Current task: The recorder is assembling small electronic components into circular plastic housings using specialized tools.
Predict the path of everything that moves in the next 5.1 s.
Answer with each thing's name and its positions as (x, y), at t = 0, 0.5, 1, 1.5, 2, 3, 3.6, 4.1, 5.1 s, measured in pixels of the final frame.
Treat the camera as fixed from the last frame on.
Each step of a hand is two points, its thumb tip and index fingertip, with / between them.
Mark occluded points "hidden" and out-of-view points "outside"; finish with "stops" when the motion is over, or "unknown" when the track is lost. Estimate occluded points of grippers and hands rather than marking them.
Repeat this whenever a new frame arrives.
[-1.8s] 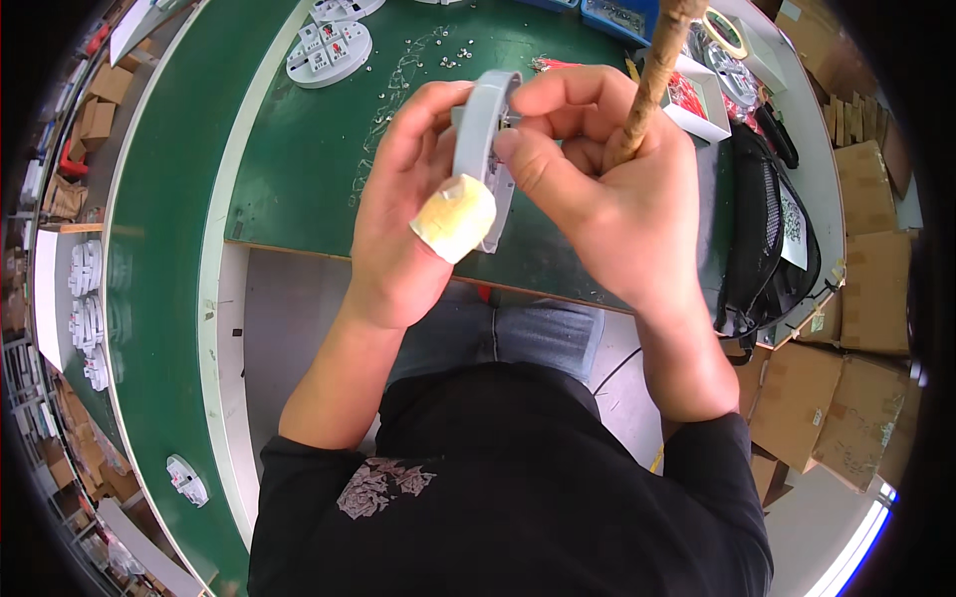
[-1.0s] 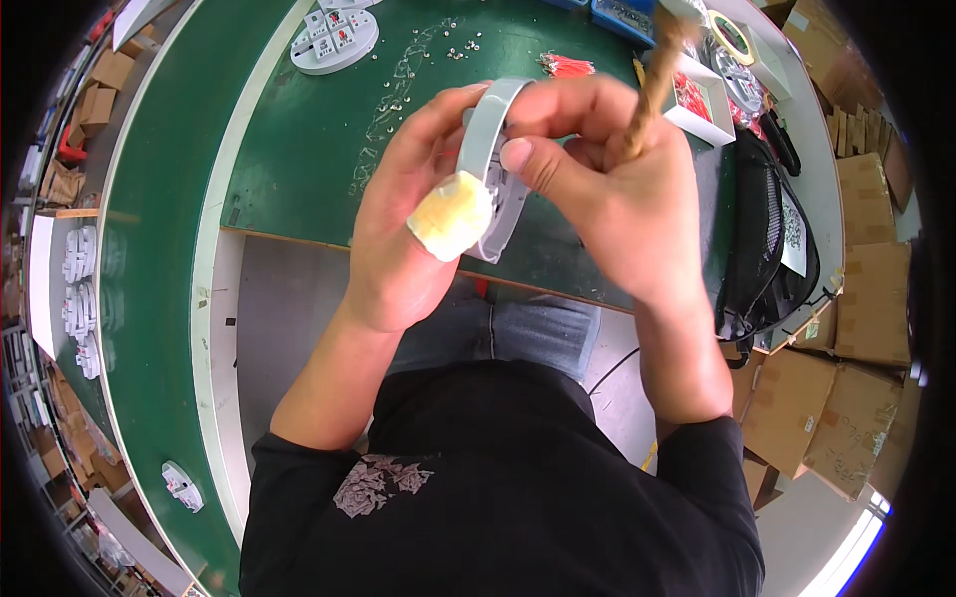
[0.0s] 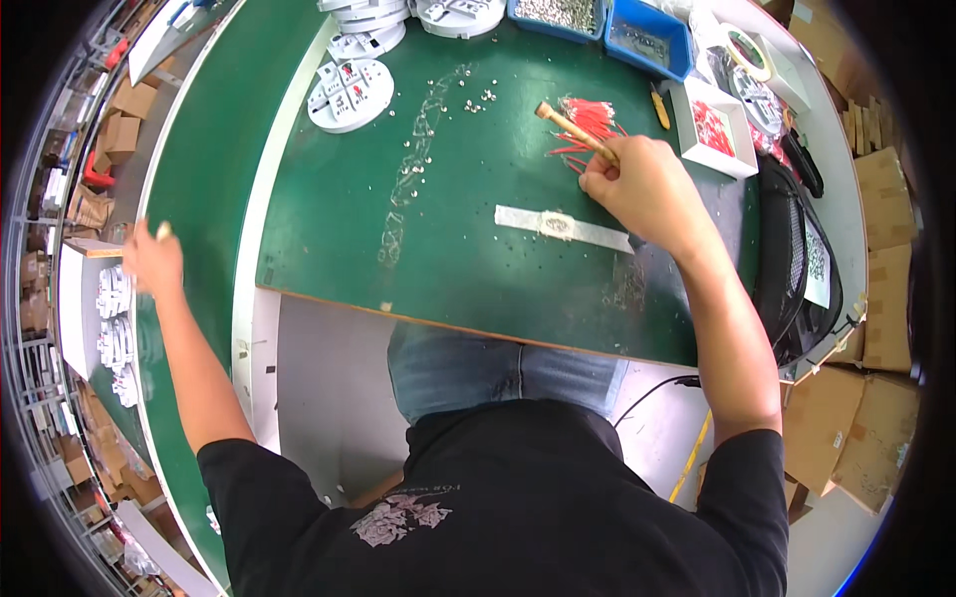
tape-wrapped metal punch rod: (615, 160) (626, 182) (601, 153) (615, 193) (637, 219) (658, 219) (697, 138) (594, 40) (681, 148)
round gray plastic housing: (164, 261) (174, 425) stops
round gray plastic housing: (351, 94) (316, 126) (325, 252) (379, 215) (522, 235) (513, 261) (478, 187) (528, 208) (510, 223)
short red wire: hidden hidden (565, 162) (559, 169) (561, 194) (563, 221) (504, 162) hidden hidden
left hand: (158, 234)/(145, 217) (319, 178)/(313, 120) (334, 314)/(318, 252) (341, 219)/(307, 163) (512, 223)/(481, 135) (536, 229)/(518, 163) (464, 200)/(457, 162) (557, 276)/(569, 266) (472, 203)/(471, 171)
right hand: (598, 173)/(609, 175) (609, 183)/(624, 193) (591, 167)/(607, 169) (563, 190)/(560, 187) (577, 209)/(568, 190) (607, 231)/(584, 206) (650, 131)/(636, 131) outside/(614, 22) (828, 104)/(803, 182)

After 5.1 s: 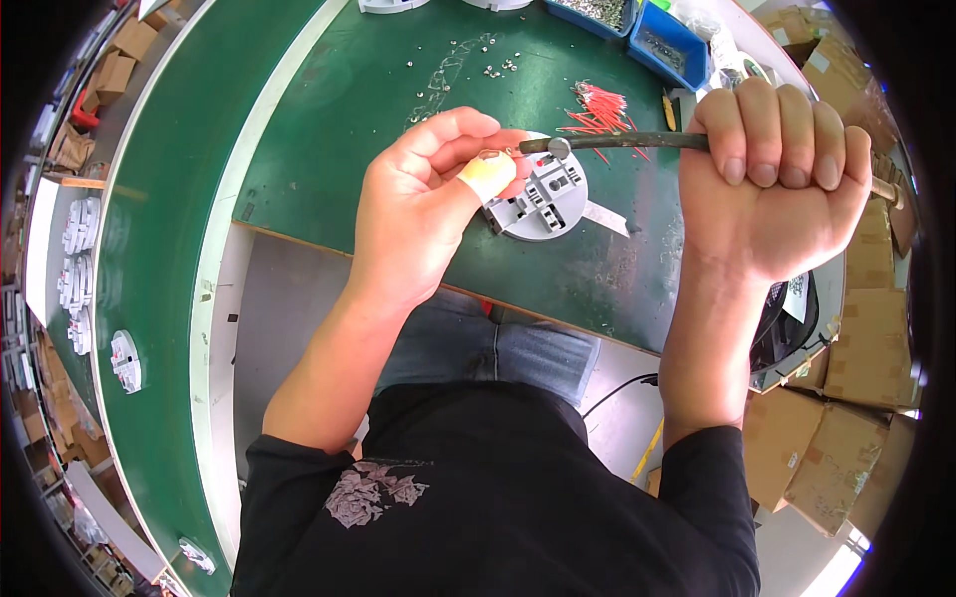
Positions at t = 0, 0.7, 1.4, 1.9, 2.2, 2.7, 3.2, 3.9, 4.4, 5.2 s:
tape-wrapped metal punch rod: (717, 143) (763, 160) (626, 99) (622, 102) (704, 90) (621, 177) (612, 210) (610, 199) (599, 211) (616, 182)
round gray plastic housing: (535, 187) (534, 173) (499, 162) (510, 171) (515, 166) (497, 188) (491, 193) (485, 181) (474, 171) (497, 167)
short red wire: hidden hidden hidden hidden hidden (543, 93) (519, 152) (511, 146) (506, 142) (521, 140)
left hand: (500, 160)/(502, 129) (549, 208)/(543, 114) (518, 218)/(517, 121) (539, 227)/(532, 128) (549, 202)/(526, 121) (379, 120)/(512, 95) (387, 159)/(496, 100) (474, 198)/(477, 92) (450, 185)/(453, 76) (479, 198)/(461, 61)
right hand: (852, 134)/(822, 193) (885, 163)/(846, 183) (734, 45)/(695, 97) (741, 54)/(640, 110) unknown

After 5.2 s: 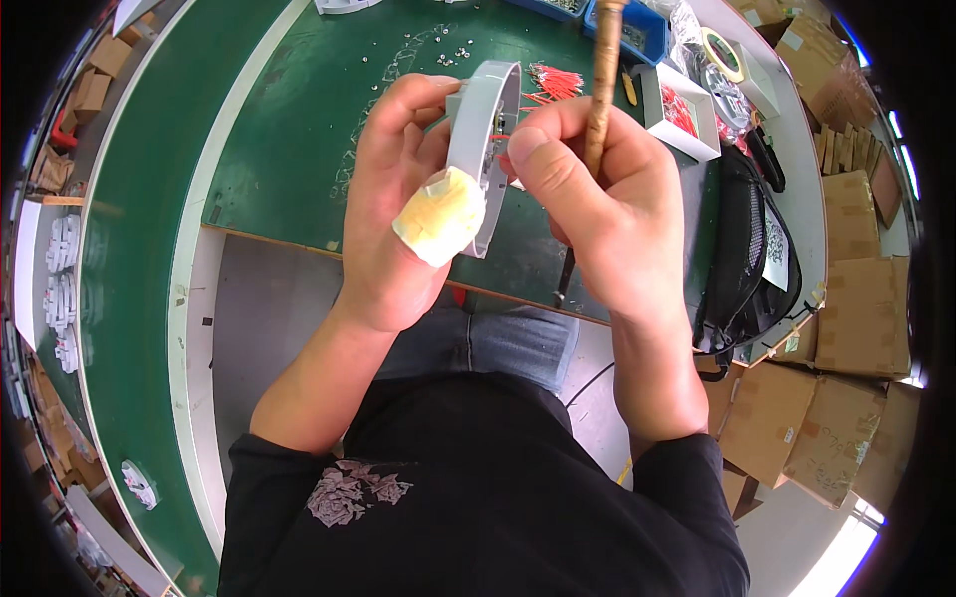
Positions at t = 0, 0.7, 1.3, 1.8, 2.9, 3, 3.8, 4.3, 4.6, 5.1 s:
tape-wrapped metal punch rod: (590, 167) (574, 165) (566, 169) (555, 162) (558, 173) (573, 160) (567, 151) (591, 150) (663, 99) (634, 137)
round gray plastic housing: (484, 155) (484, 159) (466, 197) (423, 166) (391, 162) (362, 146) (117, 335) stops
round gray plastic housing: hidden hidden hidden hidden hidden hidden outside outside outside (454, 99)
short red wire: (500, 137) (487, 156) (477, 171) (423, 147) hidden hidden hidden hidden (612, 64) (553, 94)
left hand: (468, 189)/(441, 70) (450, 178)/(464, 81) (439, 164)/(473, 106) (398, 139)/(408, 94) (318, 140)/(349, 97) (294, 127)/(324, 87) outside outside unknown
right hand: (523, 142)/(528, 145) (494, 149)/(520, 158) (479, 164)/(498, 166) (486, 150)/(488, 153) (530, 174)/(534, 153) (542, 157)/(546, 140) (566, 150)/(571, 148) (584, 146)/(588, 141) (623, 84)/(619, 82) (570, 119)/(568, 99)

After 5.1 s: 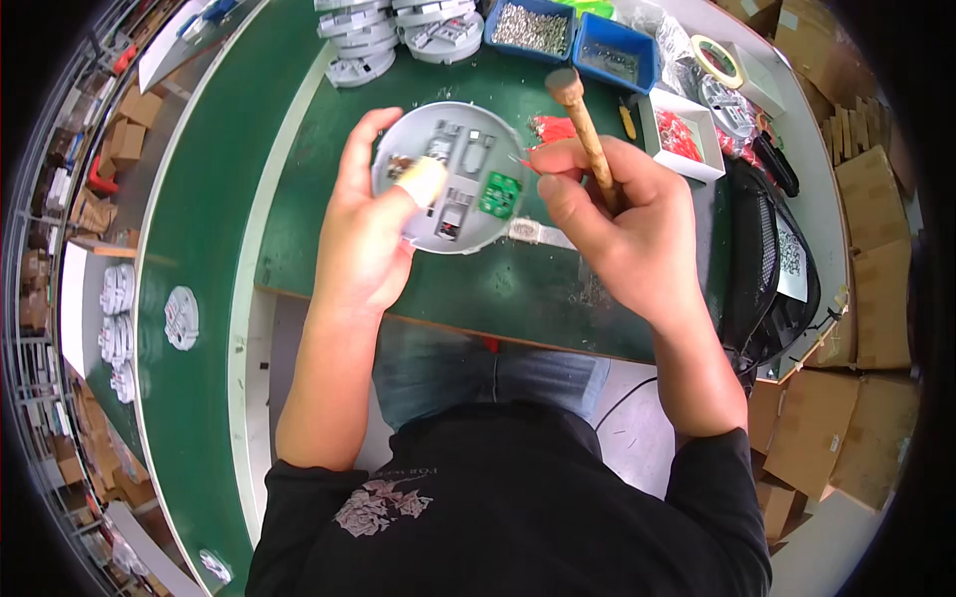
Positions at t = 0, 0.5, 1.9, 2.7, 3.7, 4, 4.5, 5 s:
tape-wrapped metal punch rod: (609, 191) (574, 225) (538, 236) (573, 243) (615, 59) (561, 32) (608, 84) (650, 137)
round gray plastic housing: (448, 178) (459, 222) (444, 231) (456, 264) (446, 160) (507, 212) (499, 206) (499, 206)
short red wire: (529, 164) (493, 210) (476, 232) (494, 253) hidden hidden hidden hidden
left hand: (425, 169)/(394, 113) (446, 227)/(440, 158) (442, 241)/(444, 192) (469, 261)/(449, 204) (452, 205)/(445, 150) (536, 275)/(550, 250) (469, 162)/(472, 141) (483, 201)/(480, 165)
right hand: (546, 186)/(544, 165) (520, 222)/(510, 207) (506, 230)/(497, 201) (527, 261)/(509, 217) outside/(629, 23) outside/(582, 3) (705, 12)/(709, 65) (775, 93)/(768, 152)

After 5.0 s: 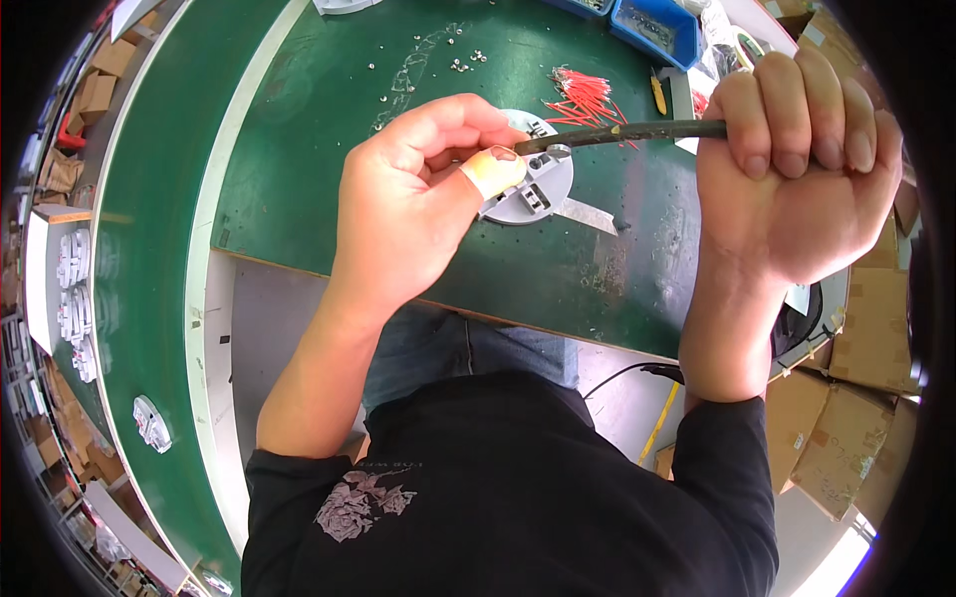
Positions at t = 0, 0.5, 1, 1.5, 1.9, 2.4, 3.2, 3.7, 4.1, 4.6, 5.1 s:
tape-wrapped metal punch rod: (724, 128) (743, 159) (678, 144) (641, 115) (748, 151) (580, 121) (605, 171) (561, 190) (571, 164) (551, 200) (593, 182)
round gray plastic housing: (517, 167) (516, 170) (529, 189) (526, 187) (468, 143) (470, 182) (441, 181) (428, 184) (442, 189) (445, 184) (460, 181)
short red wire: hidden hidden hidden hidden (438, 79) (450, 95) (459, 179) (436, 161) hidden hidden hidden
left hand: (505, 161)/(506, 116) (538, 228)/(548, 134) (551, 251)/(546, 144) (561, 247)/(549, 138) (435, 152)/(459, 63) (336, 141)/(459, 69) (308, 185)/(437, 85) (327, 200)/(407, 95) (395, 208)/(411, 92) (388, 184)/(431, 94) (444, 223)/(401, 88)
right hand: (866, 138)/(849, 191) (862, 189)/(839, 224) (820, 115)/(771, 162) (771, 81)/(669, 136) (824, 46)/(746, 58) (473, 138)/(501, 120) (473, 141)/(471, 116) (468, 172)/(455, 154) (461, 155)/(467, 139) (464, 175)/(466, 163) (486, 165)/(484, 134)

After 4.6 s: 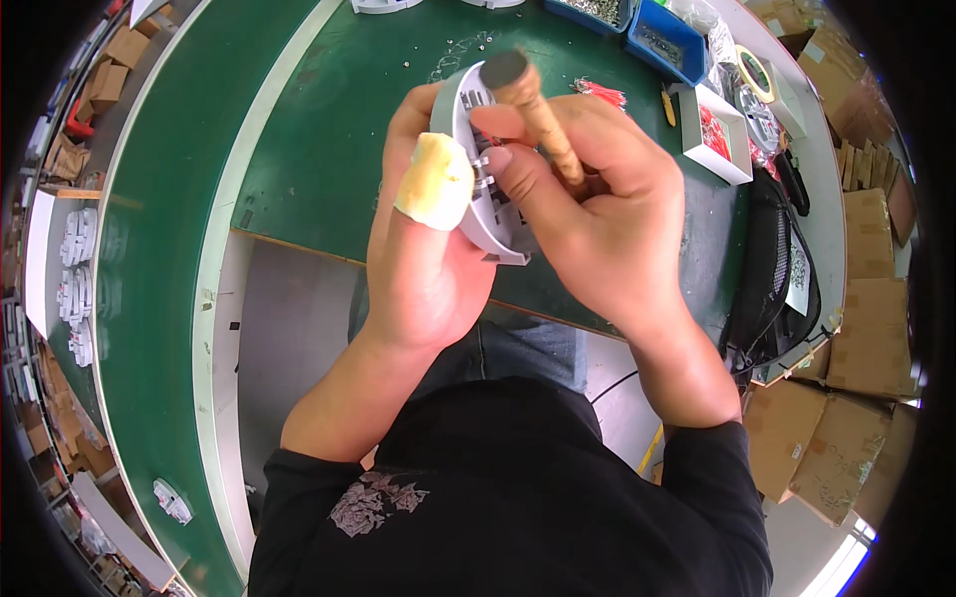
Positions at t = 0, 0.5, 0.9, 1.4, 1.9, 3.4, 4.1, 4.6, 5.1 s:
tape-wrapped metal punch rod: (577, 182) (611, 170) (581, 195) (564, 210) (576, 199) (626, 147) (553, 209) (571, 236) (617, 119)
round gray plastic housing: (485, 164) (502, 160) (494, 162) (484, 162) (476, 170) (448, 182) (455, 180) (448, 189) (144, 217)
short red wire: hidden hidden hidden hidden (481, 141) (443, 165) (455, 159) hidden hidden
left hand: (447, 149)/(475, 87) (495, 183)/(451, 79) (470, 150)/(464, 79) (425, 161)/(455, 93) (405, 154)/(458, 92) (428, 168)/(428, 98) (420, 183)/(406, 94) (403, 196)/(420, 139) (128, 193)/(134, 164)
right hand: (502, 158)/(504, 147) (521, 151)/(519, 125) (509, 160)/(507, 126) (501, 162)/(493, 130) (508, 166)/(497, 135) (549, 148)/(546, 124) (516, 208)/(514, 189) (522, 233)/(538, 223) (591, 125)/(598, 121)

